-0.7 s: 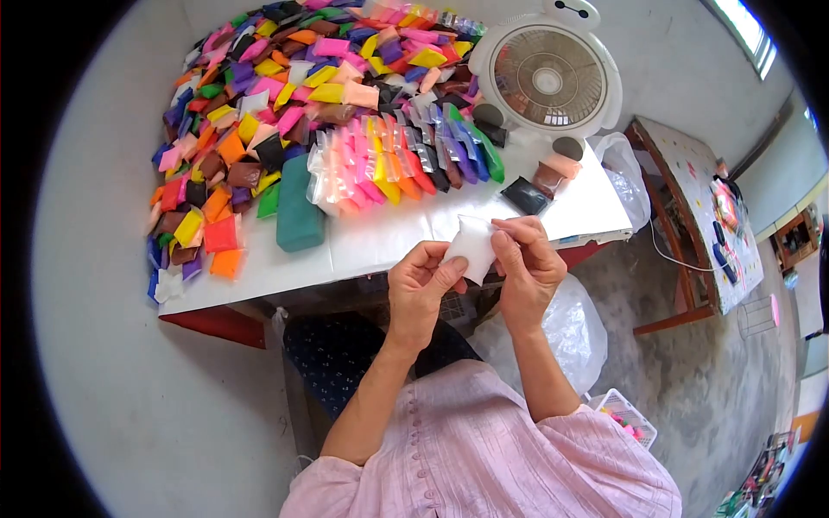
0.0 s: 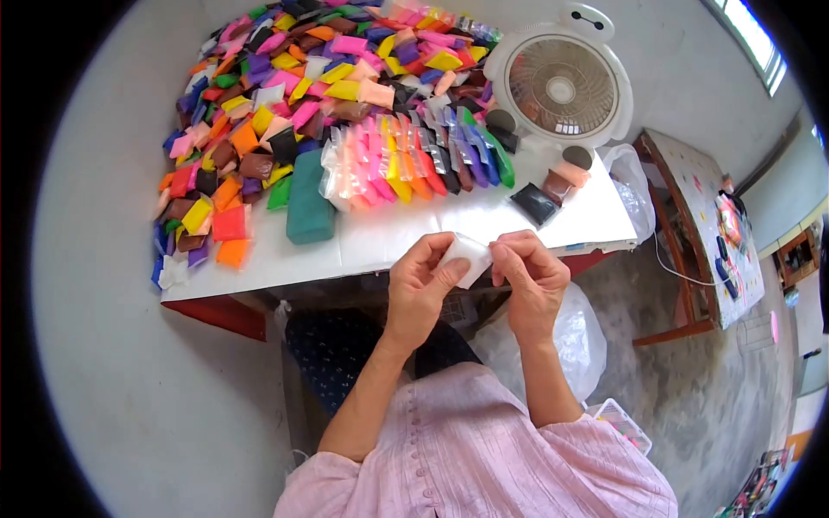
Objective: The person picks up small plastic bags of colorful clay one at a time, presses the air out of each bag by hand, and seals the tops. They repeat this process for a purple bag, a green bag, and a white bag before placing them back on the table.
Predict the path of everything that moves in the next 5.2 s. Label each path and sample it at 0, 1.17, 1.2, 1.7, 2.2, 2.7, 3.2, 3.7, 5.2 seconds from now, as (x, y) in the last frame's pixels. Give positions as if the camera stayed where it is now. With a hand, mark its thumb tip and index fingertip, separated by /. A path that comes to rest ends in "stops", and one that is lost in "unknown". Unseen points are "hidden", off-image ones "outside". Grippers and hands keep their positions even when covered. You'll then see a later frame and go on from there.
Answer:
small bag of white clay: (466, 259) (448, 261) (447, 263) (433, 263) (415, 253) (418, 248) (427, 249) (417, 246) (329, 208)
left hand: (465, 263)/(463, 239) (438, 268)/(445, 256) (437, 268)/(445, 257) (419, 289)/(410, 276) (398, 274)/(395, 269) (408, 275)/(403, 271) (411, 275)/(408, 274) (392, 276)/(389, 262) (325, 239)/(298, 211)
right hand: (498, 248)/(494, 243) (451, 245)/(450, 250) (449, 244)/(448, 251) (443, 234)/(445, 259) (444, 232)/(455, 235) (432, 272)/(443, 274) (439, 275)/(451, 281) (413, 258)/(424, 254) (338, 234)/(348, 225)

